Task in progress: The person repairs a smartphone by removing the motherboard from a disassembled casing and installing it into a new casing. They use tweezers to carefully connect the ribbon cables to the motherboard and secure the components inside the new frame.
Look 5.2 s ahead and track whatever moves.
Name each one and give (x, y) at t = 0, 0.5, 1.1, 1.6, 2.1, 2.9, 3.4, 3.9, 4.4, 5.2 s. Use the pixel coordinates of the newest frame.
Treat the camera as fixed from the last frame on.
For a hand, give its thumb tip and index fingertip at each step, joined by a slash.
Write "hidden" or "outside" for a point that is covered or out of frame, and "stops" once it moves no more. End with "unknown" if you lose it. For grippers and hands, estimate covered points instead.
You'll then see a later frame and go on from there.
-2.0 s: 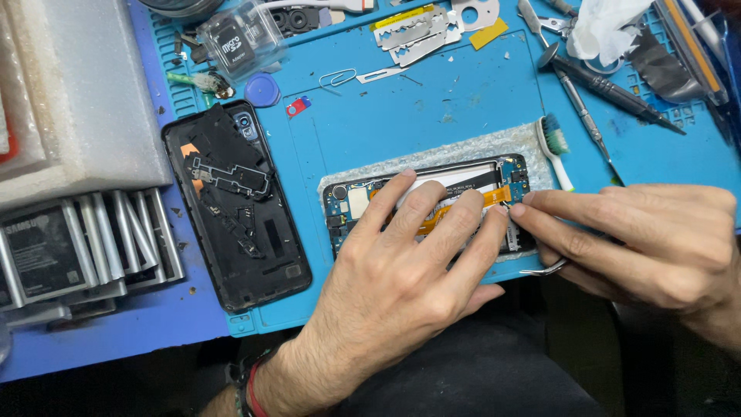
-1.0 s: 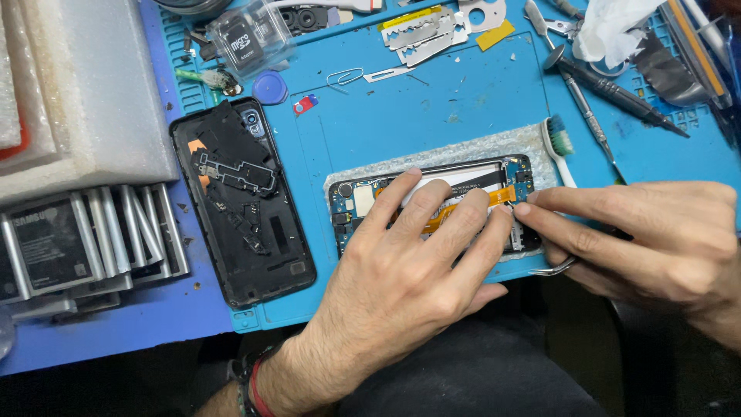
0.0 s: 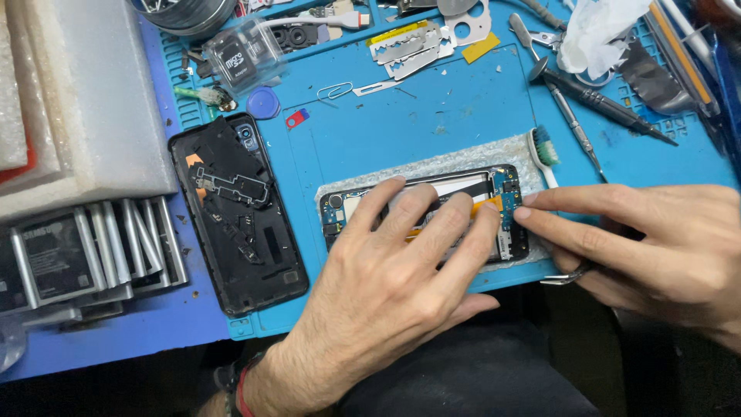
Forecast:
curved metal tweezers: (577, 273) (555, 243) (558, 245) (559, 246) (561, 247) (560, 247) (560, 246) (559, 246) (569, 236) (560, 219)
left hand: (490, 302)/(485, 209) (496, 280)/(493, 169) (469, 280)/(484, 175) (465, 291)/(486, 174) (462, 287)/(459, 199) (484, 223)/(448, 242) (460, 276)/(442, 238) (467, 238)/(449, 240) (466, 275)/(471, 189) (467, 279)/(475, 195)
right hand: (560, 243)/(519, 213) (542, 219)/(510, 185) (550, 214)/(515, 186) (551, 216)/(516, 188) (551, 216)/(517, 189) (548, 218)/(518, 190) (547, 216)/(517, 192) (544, 214)/(512, 184) (550, 208)/(511, 186) (554, 195)/(508, 170)

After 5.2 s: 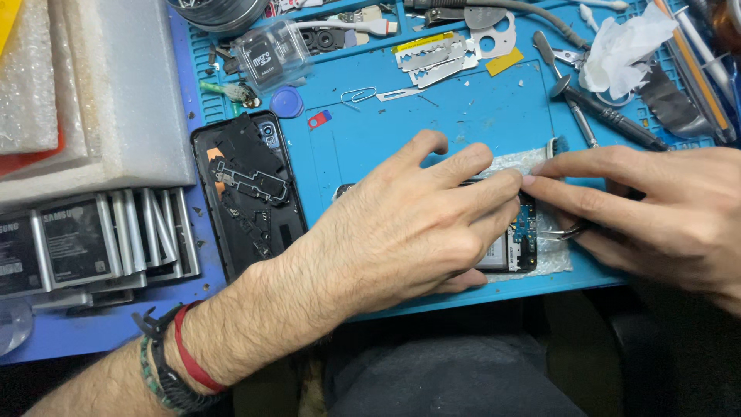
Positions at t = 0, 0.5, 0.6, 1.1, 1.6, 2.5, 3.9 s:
curved metal tweezers: (575, 229) (568, 238) (569, 236) (570, 242) (569, 244) (576, 240) (578, 245)
left hand: (478, 285)/(492, 201) (483, 281)/(491, 200) (490, 237)/(489, 205) (490, 265)/(499, 197) (496, 240)/(489, 199) (495, 256)/(493, 195) (484, 282)/(493, 196)
right hand: (570, 206)/(526, 178) (575, 229)/(529, 185) (565, 224)/(529, 181) (570, 229)/(528, 186) (576, 236)/(528, 189) (568, 230)/(530, 190) (566, 234)/(526, 187)

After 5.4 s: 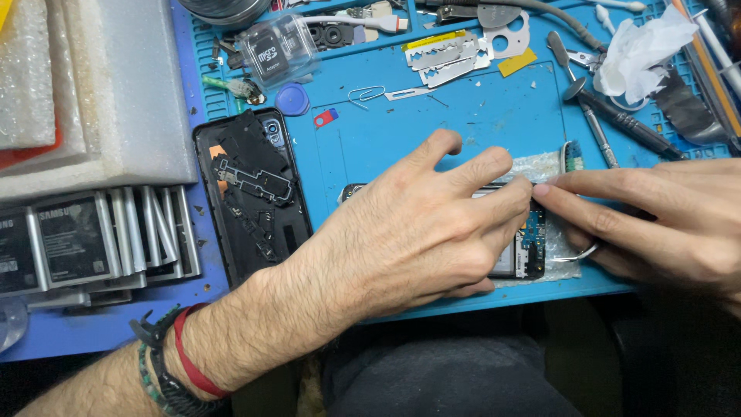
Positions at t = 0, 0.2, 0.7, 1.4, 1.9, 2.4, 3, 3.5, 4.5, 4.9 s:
curved metal tweezers: (591, 249) (588, 249) (588, 250) (589, 251) (587, 251) (588, 252) (588, 259) (593, 263) (609, 287) (609, 285)
left hand: (502, 240)/(498, 206) (504, 243)/(495, 208) (501, 257)/(503, 203) (505, 227)/(482, 222) (517, 213)/(494, 213) (507, 217)/(500, 198) (509, 224)/(486, 201) (495, 284)/(505, 197) (556, 152)/(518, 198) (547, 148)/(529, 185)
right hand: (582, 238)/(539, 192) (579, 237)/(538, 191) (578, 237)/(537, 191) (577, 235)/(540, 193) (577, 232)/(537, 190) (574, 240)/(536, 194) (584, 244)/(536, 196) (581, 245)/(540, 196) (612, 279)/(561, 223) (586, 257)/(551, 215)

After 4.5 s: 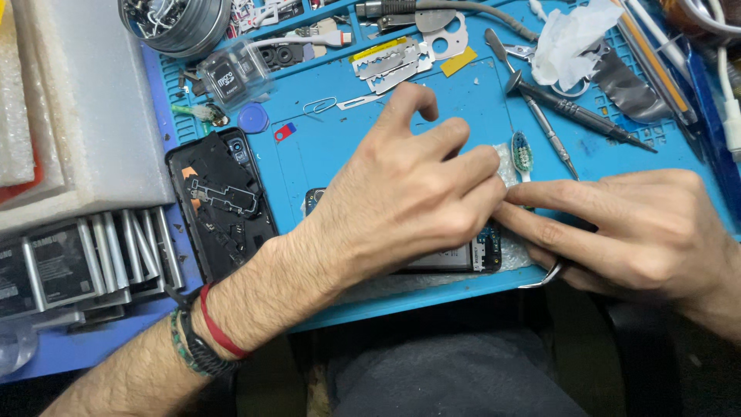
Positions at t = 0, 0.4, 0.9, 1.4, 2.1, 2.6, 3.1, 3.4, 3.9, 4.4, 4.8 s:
left hand: (481, 147)/(455, 194) (473, 144)/(466, 180) (427, 161)/(430, 181) (473, 204)/(458, 182) (468, 210)/(459, 181) (476, 198)/(447, 200) (474, 206)/(463, 180) (472, 212)/(463, 183) (469, 208)/(454, 185) (478, 204)/(442, 194) (473, 211)/(452, 186)
right hand: (552, 264)/(508, 213) (529, 245)/(496, 207) (528, 242)/(491, 208) (525, 245)/(488, 210) (523, 243)/(487, 209) (523, 243)/(488, 209) (524, 244)/(489, 209) (525, 246)/(488, 209) (522, 244)/(487, 210) (522, 245)/(488, 210) (529, 246)/(491, 210)

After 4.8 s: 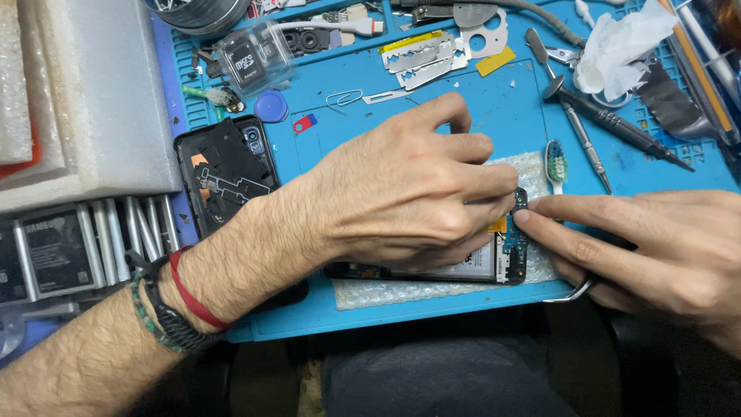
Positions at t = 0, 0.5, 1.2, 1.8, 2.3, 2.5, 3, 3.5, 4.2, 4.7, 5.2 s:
left hand: (509, 220)/(486, 191) (487, 241)/(493, 195) (486, 249)/(494, 201) (490, 245)/(490, 200) (491, 252)/(496, 194) (496, 245)/(505, 187) (488, 248)/(497, 189) (482, 257)/(496, 193) (467, 263)/(487, 196) (469, 258)/(457, 209) (459, 263)/(435, 233)
right hand: (560, 259)/(522, 219) (560, 264)/(519, 218) (556, 259)/(520, 221) (560, 261)/(519, 220) (562, 260)/(522, 216) (559, 258)/(522, 218) (558, 257)/(521, 219) (579, 251)/(528, 206) (561, 235)/(523, 200) (562, 230)/(527, 200) (563, 229)/(531, 197)

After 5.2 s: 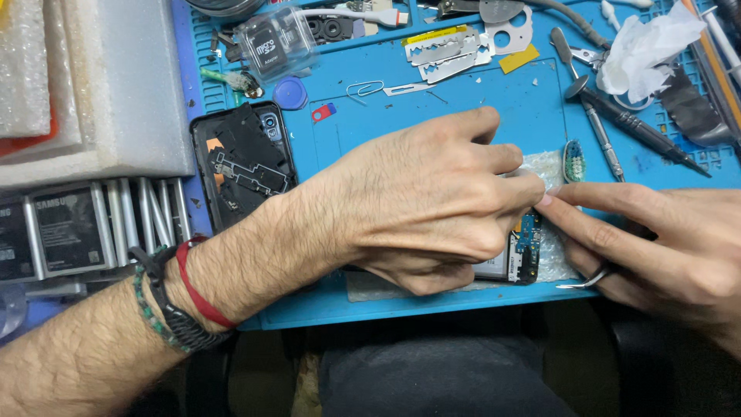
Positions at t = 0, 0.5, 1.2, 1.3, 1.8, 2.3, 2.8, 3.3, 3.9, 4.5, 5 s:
curved metal tweezers: (597, 276) (599, 276) (604, 270) (626, 251) (583, 189) (585, 197) (582, 203) (580, 200) (586, 201) (591, 248) (587, 253)
left hand: (474, 258)/(453, 227) (483, 231)/(484, 206) (520, 270)/(515, 205) (521, 305)/(515, 215) (512, 305)/(518, 211) (512, 306)/(516, 211) (508, 304)/(518, 210) (512, 278)/(499, 178) (512, 237)/(451, 207) (513, 284)/(457, 200) (505, 284)/(460, 199)
right hand: (579, 228)/(549, 195) (574, 232)/(540, 198) (574, 224)/(542, 199) (580, 209)/(561, 185) (592, 198)/(588, 182) (583, 206)/(587, 184) (579, 211)/(584, 191) (583, 213)/(586, 189) (596, 217)/(604, 189) (569, 215)/(549, 184) (577, 226)/(542, 187)

